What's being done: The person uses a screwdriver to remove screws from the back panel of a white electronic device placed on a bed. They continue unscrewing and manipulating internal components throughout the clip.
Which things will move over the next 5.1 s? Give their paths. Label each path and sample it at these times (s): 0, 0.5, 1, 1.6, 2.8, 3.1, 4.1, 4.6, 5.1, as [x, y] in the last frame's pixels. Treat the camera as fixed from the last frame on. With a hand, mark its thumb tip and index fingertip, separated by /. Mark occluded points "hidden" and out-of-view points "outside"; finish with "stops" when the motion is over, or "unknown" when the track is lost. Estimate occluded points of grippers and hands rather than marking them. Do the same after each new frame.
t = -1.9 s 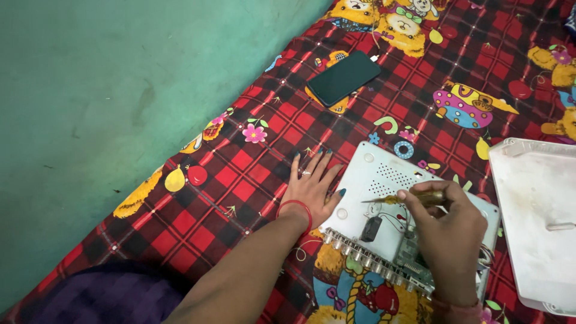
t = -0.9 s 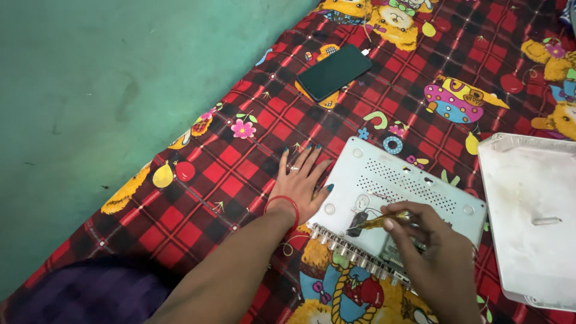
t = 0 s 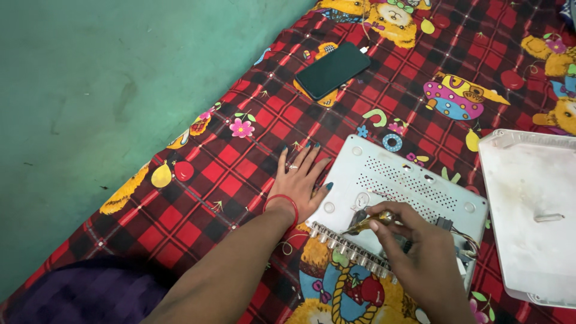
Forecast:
right hand: [374, 226]/[375, 210] [368, 226]/[369, 204] [369, 219]/[389, 217] [373, 214]/[377, 209] [375, 214]/[383, 206] [372, 211]/[384, 198] [366, 221]/[368, 216] [371, 214]/[367, 217] [369, 215]/[379, 209]

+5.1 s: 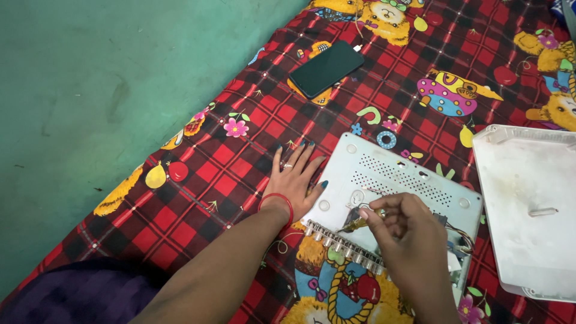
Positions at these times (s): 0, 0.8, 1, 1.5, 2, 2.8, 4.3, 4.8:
right hand: [364, 213]/[374, 206] [369, 218]/[363, 194] [370, 218]/[363, 195] [369, 217]/[369, 199] [368, 213]/[371, 198] [363, 220]/[359, 194] [364, 216]/[368, 206] [366, 209]/[350, 204]

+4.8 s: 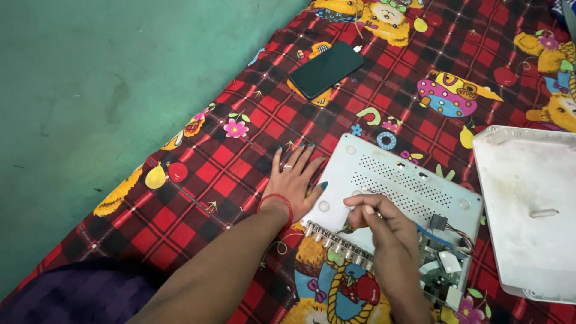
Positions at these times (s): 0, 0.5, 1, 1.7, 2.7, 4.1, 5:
yellow-handled screwdriver: [354, 223] [368, 234] [366, 227] [358, 216] [362, 220] stops
right hand: [366, 210]/[349, 205] [391, 216]/[383, 231] [391, 197]/[372, 212] [353, 210]/[361, 207] [360, 212]/[369, 211] [355, 214]/[365, 211] [355, 214]/[363, 209]

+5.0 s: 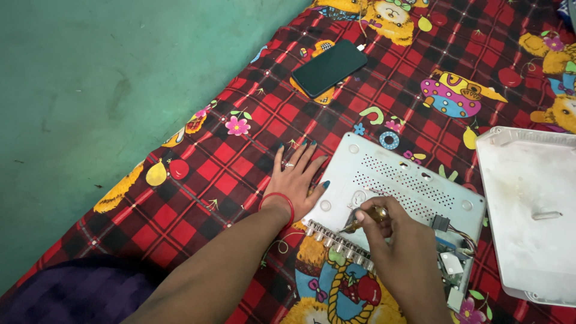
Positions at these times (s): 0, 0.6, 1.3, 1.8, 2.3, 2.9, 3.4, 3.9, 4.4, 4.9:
yellow-handled screwdriver: [362, 221] [362, 219] [360, 219] [360, 223] [360, 220] [360, 221] [362, 221] [363, 220] [363, 219] [367, 232]
right hand: [358, 214]/[366, 209] [360, 212]/[367, 209] [360, 206]/[368, 201] [361, 214]/[382, 217] [363, 211]/[368, 201] [362, 212]/[362, 201] [372, 204]/[364, 194] [378, 209]/[382, 202] [380, 205]/[362, 207] [394, 213]/[390, 240]

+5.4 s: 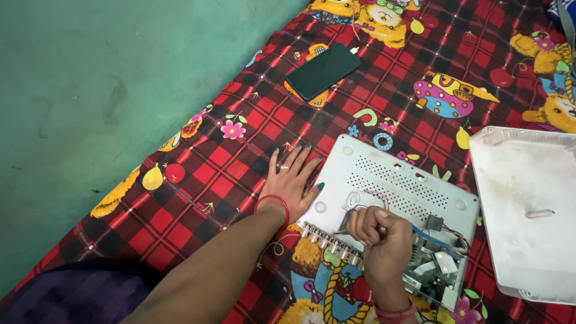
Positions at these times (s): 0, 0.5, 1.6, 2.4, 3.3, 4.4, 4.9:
right hand: [384, 210]/[378, 237] [364, 203]/[364, 207] [361, 226]/[367, 202] [361, 227]/[366, 210] [357, 228]/[356, 205] [353, 227]/[367, 207] [360, 225]/[359, 199]

